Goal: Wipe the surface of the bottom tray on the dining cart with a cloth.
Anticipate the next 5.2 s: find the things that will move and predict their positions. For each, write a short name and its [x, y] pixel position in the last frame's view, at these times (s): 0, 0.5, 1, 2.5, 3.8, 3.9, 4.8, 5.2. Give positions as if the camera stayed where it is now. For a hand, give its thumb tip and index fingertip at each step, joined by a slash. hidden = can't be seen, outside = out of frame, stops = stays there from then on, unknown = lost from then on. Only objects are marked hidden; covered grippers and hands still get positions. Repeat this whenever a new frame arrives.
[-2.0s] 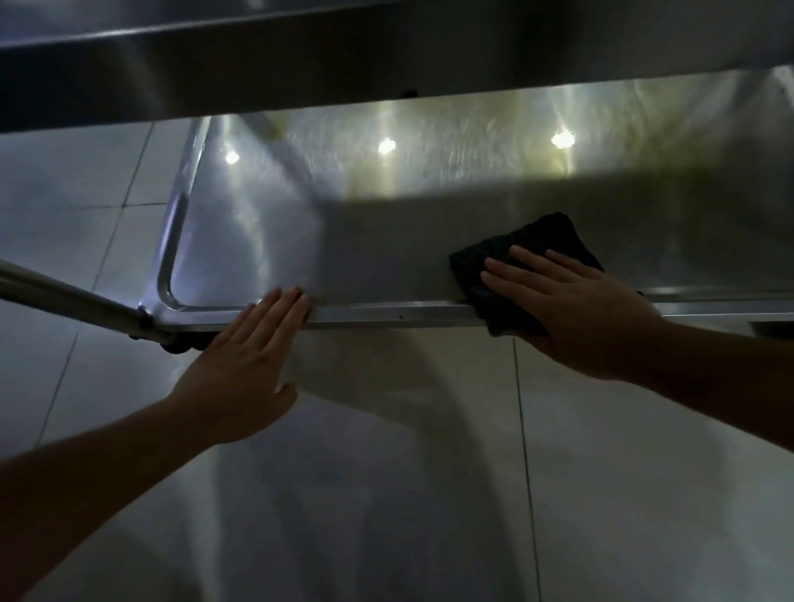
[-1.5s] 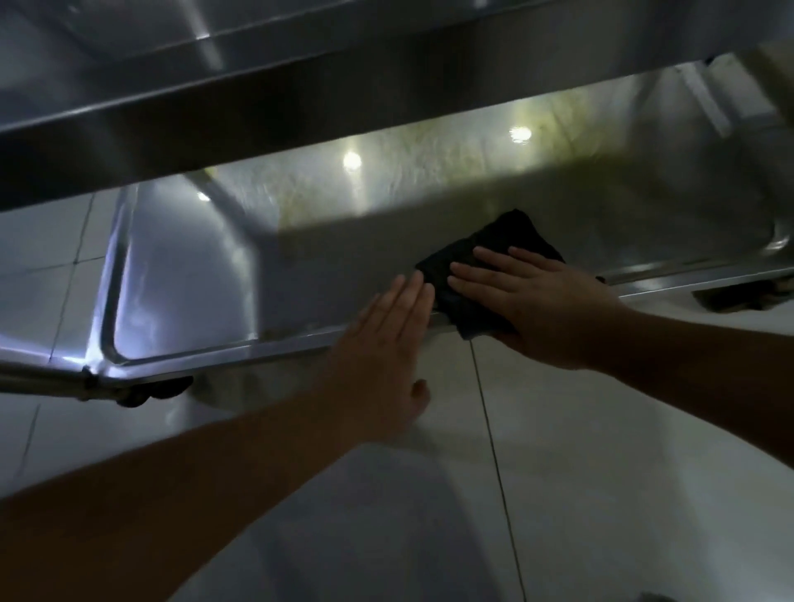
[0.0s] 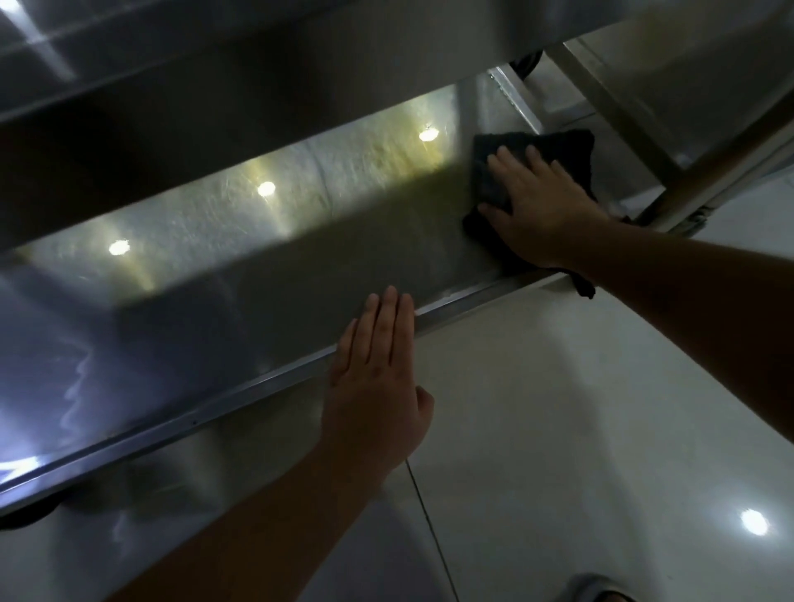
dark cleaning cloth: [528, 191] [439, 174] [451, 188] [332, 239] [85, 387] [95, 402] [151, 365] [158, 399]
left hand: [416, 387]/[399, 298] [419, 399]/[396, 304] [432, 394]/[401, 299] [83, 515]/[8, 437] [76, 489]/outside [78, 491]/outside [90, 490]/outside [79, 493]/outside
right hand: [480, 206]/[491, 155] [392, 188]/[402, 143] [396, 197]/[418, 153] [276, 240]/[314, 198] [43, 447]/[44, 386] [80, 482]/[65, 413] [112, 433]/[108, 362] [182, 431]/[108, 419]

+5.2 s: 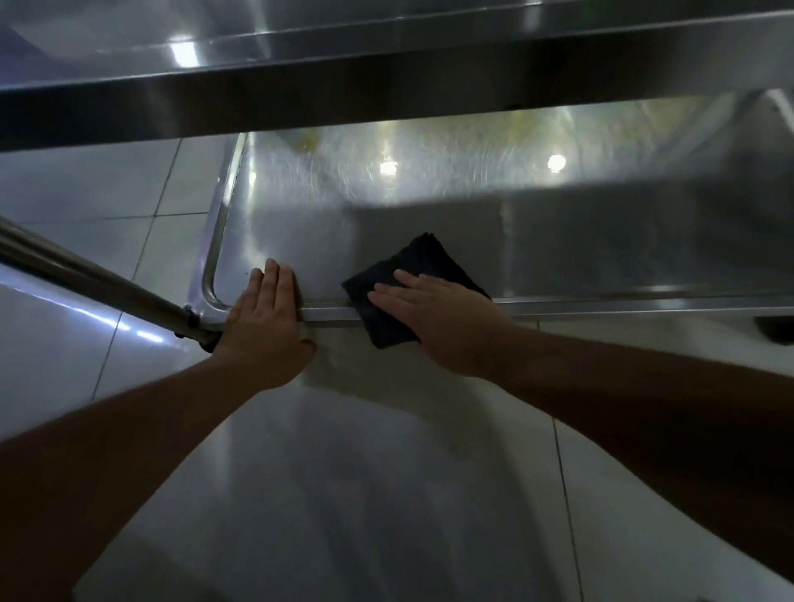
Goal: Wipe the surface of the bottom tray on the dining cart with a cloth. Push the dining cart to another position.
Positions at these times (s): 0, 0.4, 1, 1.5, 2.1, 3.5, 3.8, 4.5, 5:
dark cleaning cloth: [412, 287] [461, 315] hidden hidden hidden hidden hidden hidden hidden
left hand: [311, 340]/[281, 264] [320, 349]/[325, 290] unknown
right hand: [419, 319]/[371, 288] [479, 344]/[436, 302] unknown

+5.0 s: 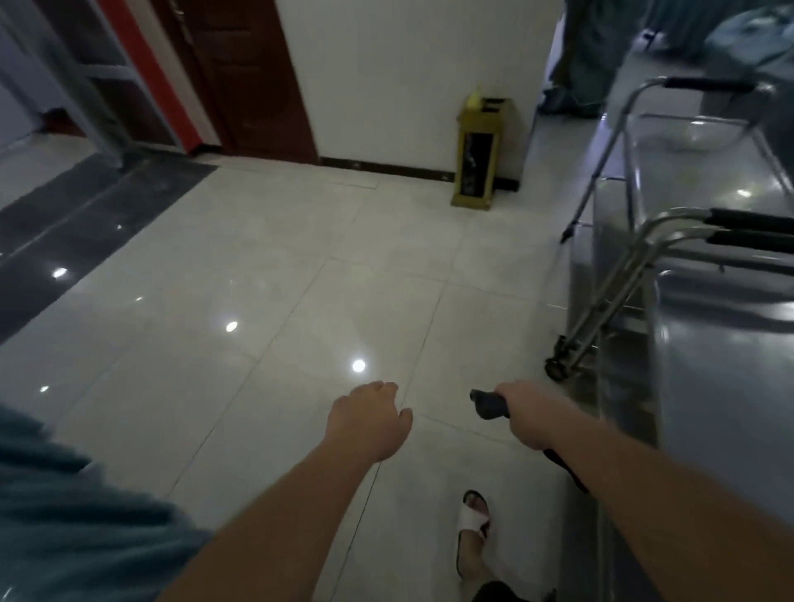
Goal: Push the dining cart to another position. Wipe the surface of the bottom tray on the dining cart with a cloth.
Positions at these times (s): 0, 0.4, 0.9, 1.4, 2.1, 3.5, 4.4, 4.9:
dark cleaning cloth: [491, 405] [538, 308] [584, 274] [605, 304] [559, 339] [594, 418] [592, 380] [631, 420]
left hand: [406, 405]/[393, 384] [467, 299]/[455, 288] [532, 239]/[533, 233] [568, 256]/[573, 256] [563, 301]/[570, 306] [570, 391]/[578, 388] [582, 361]/[588, 358] [586, 361]/[583, 359]
right hand: [518, 416]/[502, 409] [562, 317]/[550, 310] [595, 283]/[594, 280] [609, 318]/[612, 314] [548, 342]/[558, 350] [589, 423]/[597, 421] [576, 371]/[594, 372] [627, 398]/[645, 412]

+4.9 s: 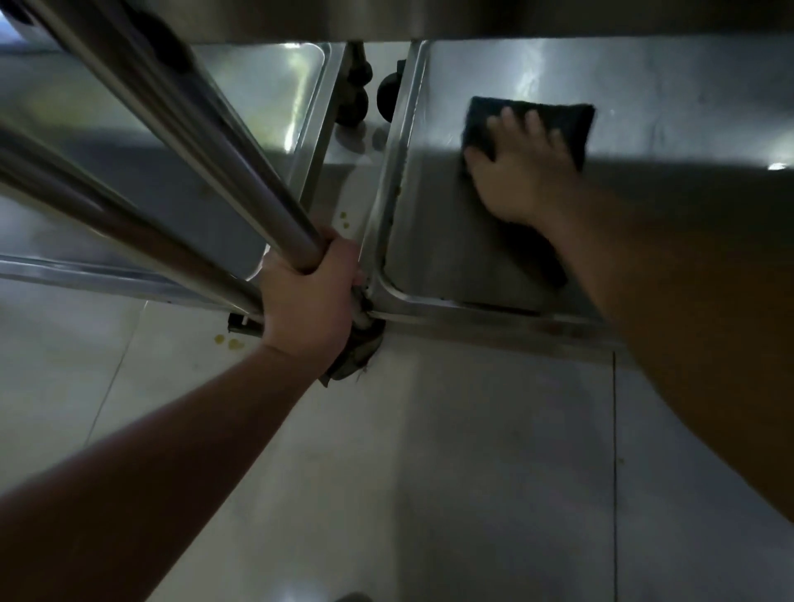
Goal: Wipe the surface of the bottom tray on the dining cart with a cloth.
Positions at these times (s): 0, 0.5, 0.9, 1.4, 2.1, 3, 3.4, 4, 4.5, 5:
dark cleaning cloth: [528, 155] [482, 166] [442, 124] [431, 261] [633, 298] outside outside outside outside outside
left hand: [348, 251]/[343, 259] [349, 252]/[344, 258] [354, 252]/[350, 259] [348, 256]/[349, 266] [453, 415]/[437, 410] outside outside outside outside outside
right hand: [464, 152]/[489, 121] [443, 183]/[448, 150] [390, 129]/[407, 97] [399, 310]/[385, 263] [615, 359]/[582, 296] outside outside outside outside outside

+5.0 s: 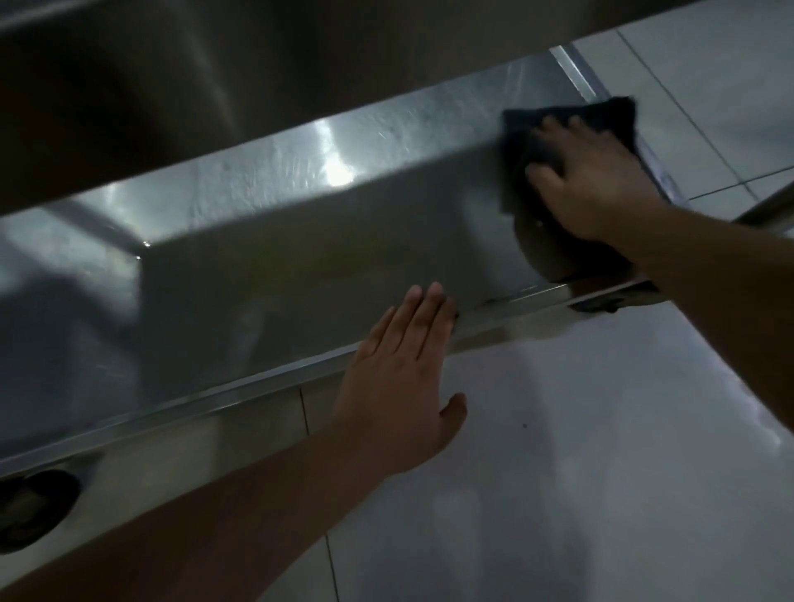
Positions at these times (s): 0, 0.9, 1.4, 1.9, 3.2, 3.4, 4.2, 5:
dark cleaning cloth: [571, 155] [503, 169] [315, 217] [255, 284] [274, 232] [243, 209] [285, 235] [148, 331]
left hand: [465, 387]/[445, 294] [205, 473]/[197, 372] [209, 476]/[197, 376] [209, 482]/[200, 377] [93, 478]/[49, 391] [87, 471]/[4, 396] [85, 465]/[3, 395] [73, 470]/outside
right hand: [526, 169]/[528, 129] [448, 167]/[477, 133] [286, 239]/[287, 194] [201, 302]/[227, 248] [236, 256]/[247, 210] [183, 219]/[218, 179] [231, 244]/[258, 200] [119, 383]/[124, 326]

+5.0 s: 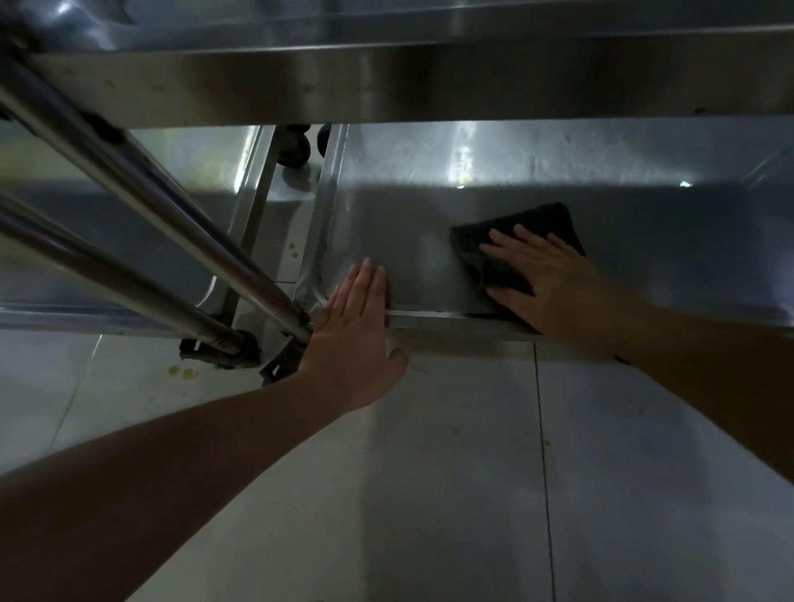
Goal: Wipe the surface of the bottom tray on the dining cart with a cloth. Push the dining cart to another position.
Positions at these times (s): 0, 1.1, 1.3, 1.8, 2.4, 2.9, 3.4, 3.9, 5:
dark cleaning cloth: [521, 254] [420, 283] [478, 283] [568, 301] outside hidden hidden hidden hidden
left hand: [406, 346]/[377, 263] [333, 421]/[323, 336] [370, 406]/[353, 313] [452, 370]/[458, 279] [573, 560]/[535, 406] unknown
right hand: [490, 288]/[478, 245] [424, 336]/[391, 298] [478, 339]/[447, 292] [566, 349]/[538, 297] outside/[738, 551] unknown

